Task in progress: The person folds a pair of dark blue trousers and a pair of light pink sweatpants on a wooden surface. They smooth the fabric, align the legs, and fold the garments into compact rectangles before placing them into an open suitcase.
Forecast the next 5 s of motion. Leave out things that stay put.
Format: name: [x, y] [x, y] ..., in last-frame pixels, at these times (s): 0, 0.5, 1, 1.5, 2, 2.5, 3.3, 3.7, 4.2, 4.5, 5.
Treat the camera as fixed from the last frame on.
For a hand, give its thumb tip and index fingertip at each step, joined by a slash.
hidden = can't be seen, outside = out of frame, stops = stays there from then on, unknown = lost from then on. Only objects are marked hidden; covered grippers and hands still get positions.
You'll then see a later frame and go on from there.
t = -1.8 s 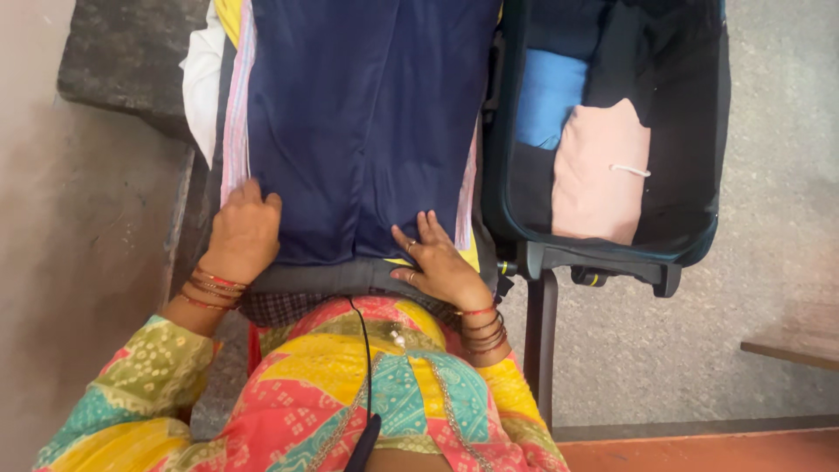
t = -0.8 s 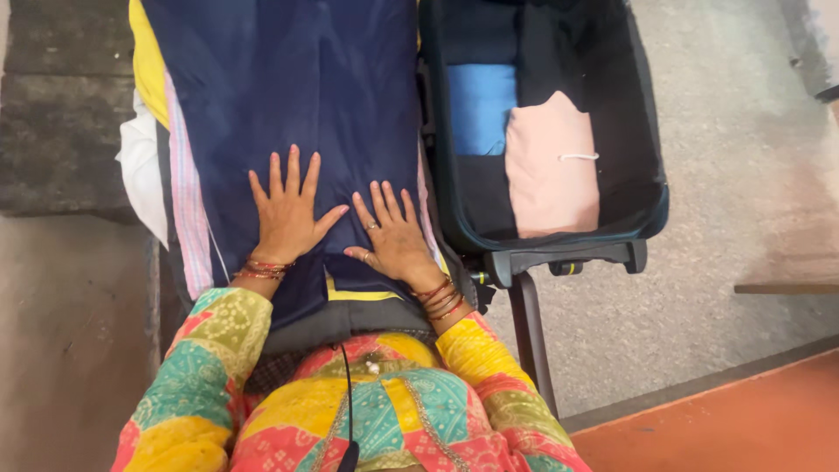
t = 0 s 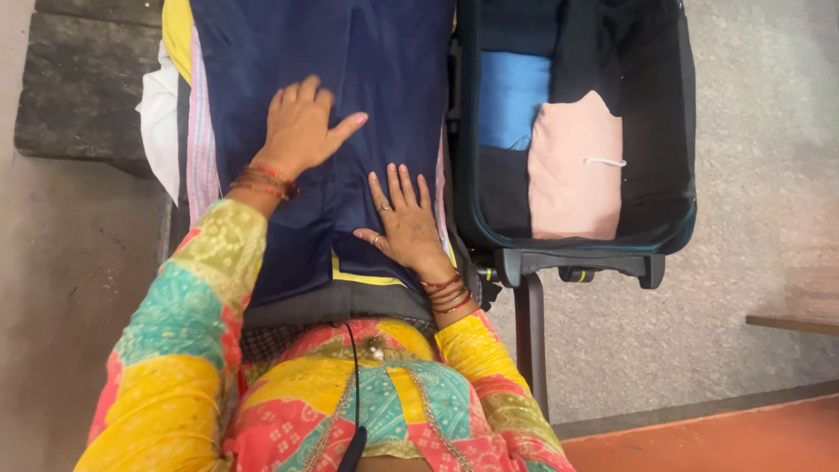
light pink sweatpants: [575, 169] [575, 169] [575, 169] [575, 169] [575, 169] [575, 169] [575, 169] [575, 169] [575, 169] [575, 169] [584, 151]
left hand: [362, 126]/[330, 97] [366, 128]/[330, 70] [306, 90]/[295, 74] [312, 111]/[268, 75] [344, 147]/[301, 96] [361, 214]/[310, 132] [392, 259]/[386, 199] [425, 243]/[419, 177] [490, 191]/[482, 188] stops
right hand: [356, 235]/[374, 174] [355, 234]/[371, 174] [354, 234]/[371, 175] [355, 236]/[370, 175] [357, 235]/[375, 176] [356, 255]/[375, 186] [395, 270]/[407, 203] [455, 205]/[483, 192] [464, 219]/[483, 215] [528, 165]/[556, 157] [542, 184]/[550, 176]

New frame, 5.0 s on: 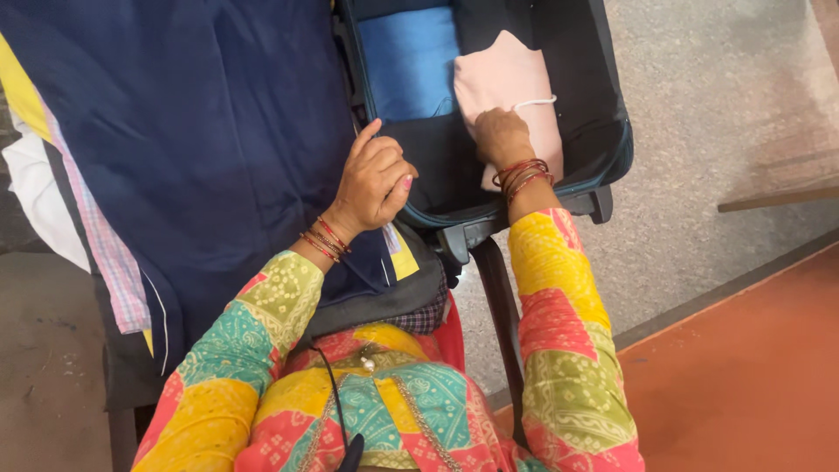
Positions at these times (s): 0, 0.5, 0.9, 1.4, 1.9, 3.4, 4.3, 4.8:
light pink sweatpants: [507, 102] [459, 110] [451, 106] [459, 99] [451, 105] [274, 172] [291, 176] [180, 188]
left hand: [409, 180]/[410, 177] [405, 182]/[404, 180] [405, 179]/[406, 176] [405, 179]/[408, 177] [406, 180]/[406, 179] [300, 204]/[287, 163] [298, 201]/[287, 166] [191, 211]/[180, 184]
right hand: [480, 144]/[486, 134] [473, 126]/[463, 119] [517, 77]/[525, 58] [446, 183]/[437, 110] [456, 99]/[455, 72] [334, 256]/[326, 169] [382, 208]/[338, 170] [360, 203]/[364, 124]

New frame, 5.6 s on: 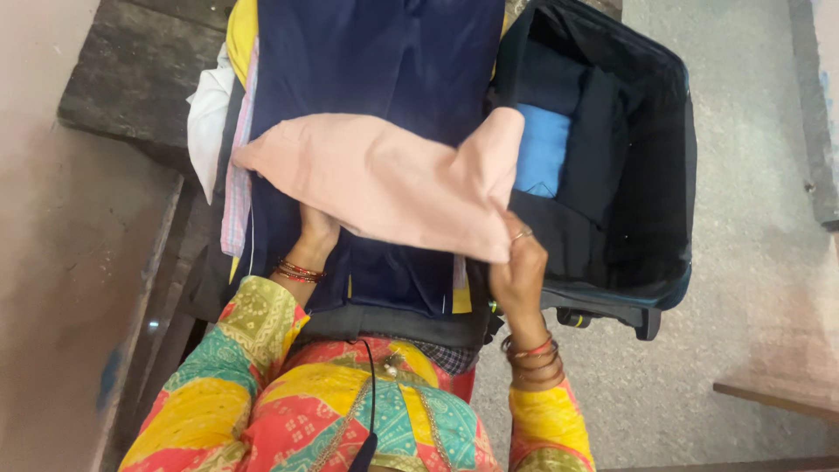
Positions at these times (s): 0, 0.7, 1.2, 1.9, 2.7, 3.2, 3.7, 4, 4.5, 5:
light pink sweatpants: [387, 180] [357, 182] [383, 205] [366, 199] [352, 195] [353, 205] [401, 117] [385, 120] [372, 124] [372, 124]
left hand: [316, 165]/[325, 146] [343, 156]/[334, 127] [363, 155]/[343, 132] [307, 131]/[324, 140] [282, 152]/[268, 136] [267, 171]/[265, 119] outside [379, 119]/[355, 57] [325, 323]/[352, 315] [331, 333]/[334, 329]
right hand: [498, 238]/[493, 200] [438, 250]/[424, 229] [417, 222]/[458, 176] [396, 161]/[411, 138] [393, 161]/[454, 128] [457, 154]/[454, 143] [538, 70]/[566, 57] [405, 121]/[439, 83] [392, 138]/[415, 108] [393, 141]/[410, 114]

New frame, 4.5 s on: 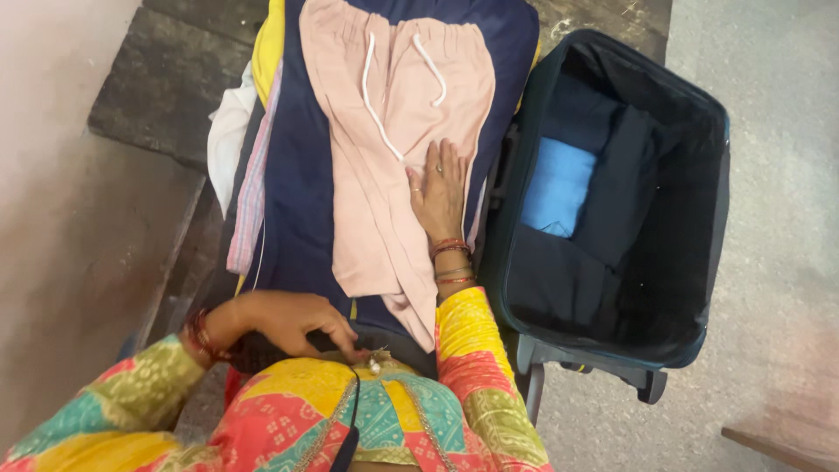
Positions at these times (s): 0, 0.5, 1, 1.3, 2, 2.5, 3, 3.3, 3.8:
light pink sweatpants: [393, 151] [393, 151] [393, 151] [393, 151] [393, 151] [393, 151] [393, 151] [393, 151] [397, 167]
left hand: [328, 362]/[356, 355] [333, 379]/[336, 373] [331, 332]/[349, 313] [344, 298]/[361, 275] outside [349, 366]/[383, 332] [350, 204]/[353, 207] [349, 201]/[352, 205] [356, 137]/[337, 125]
right hand: [410, 170]/[435, 141] [411, 172]/[430, 146] [411, 176]/[427, 152] [409, 175]/[426, 150] outside [442, 372]/[415, 322] outside [457, 439]/[409, 410] [425, 158]/[475, 119]

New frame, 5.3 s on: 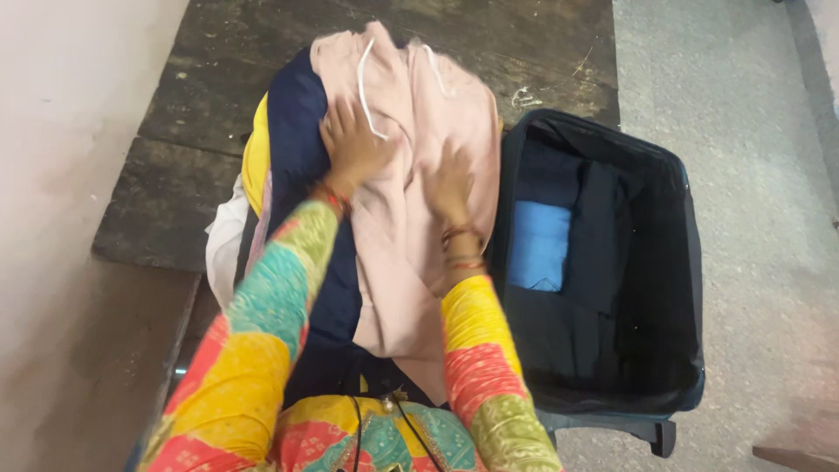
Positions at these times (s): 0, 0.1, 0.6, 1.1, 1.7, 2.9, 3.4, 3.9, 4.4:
light pink sweatpants: [409, 199] [407, 193] [402, 203] [390, 204] [388, 210] [382, 230] [385, 235] [378, 233] [390, 202]
left hand: [397, 134]/[348, 93] [398, 160]/[360, 121] [384, 194]/[359, 156] [314, 257]/[320, 236] [373, 294]/[334, 247] [372, 324]/[358, 291] [384, 312]/[368, 291] [377, 307]/[381, 291] [398, 225]/[381, 179]
right hand: [431, 154]/[460, 133] [416, 180]/[441, 160] [415, 184]/[437, 164] [414, 190]/[433, 165] [402, 259]/[417, 226] [445, 342]/[432, 321] [429, 391]/[432, 371] [418, 350]/[407, 331] [449, 228]/[451, 181]

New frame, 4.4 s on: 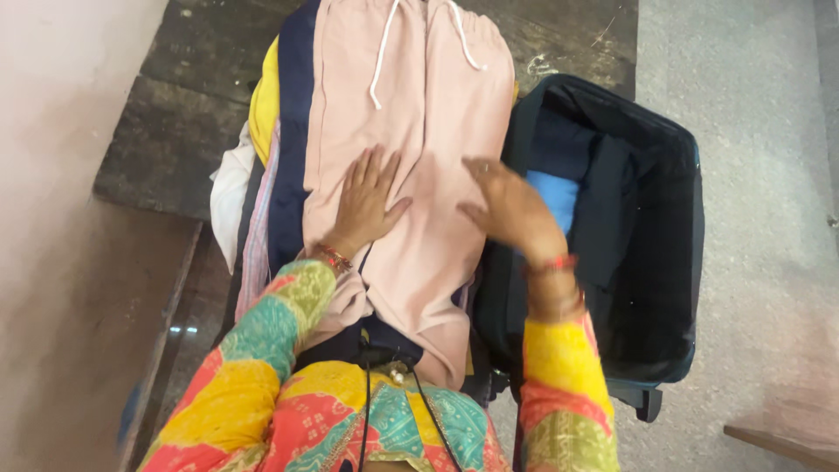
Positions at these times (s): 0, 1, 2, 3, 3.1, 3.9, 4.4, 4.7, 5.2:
light pink sweatpants: [404, 177] [407, 157] [407, 145] [409, 168] [409, 165] [409, 167] [403, 151] [401, 149] [405, 156]
left hand: [409, 202]/[395, 152] [398, 172]/[395, 139] outside [335, 129]/[325, 117] [343, 113]/[326, 98] [363, 25]/[347, 24] [401, 73]/[380, 22] [410, 124]/[386, 63] [413, 150]/[390, 86]
right hand: [465, 207]/[470, 158] [510, 64]/[513, 58] [507, 48]/[547, 17] [506, 71]/[504, 77] [487, 80]/[502, 77] [504, 61]/[509, 57] [468, 77]/[488, 24] [455, 79]/[478, 39] [467, 94]/[496, 62]

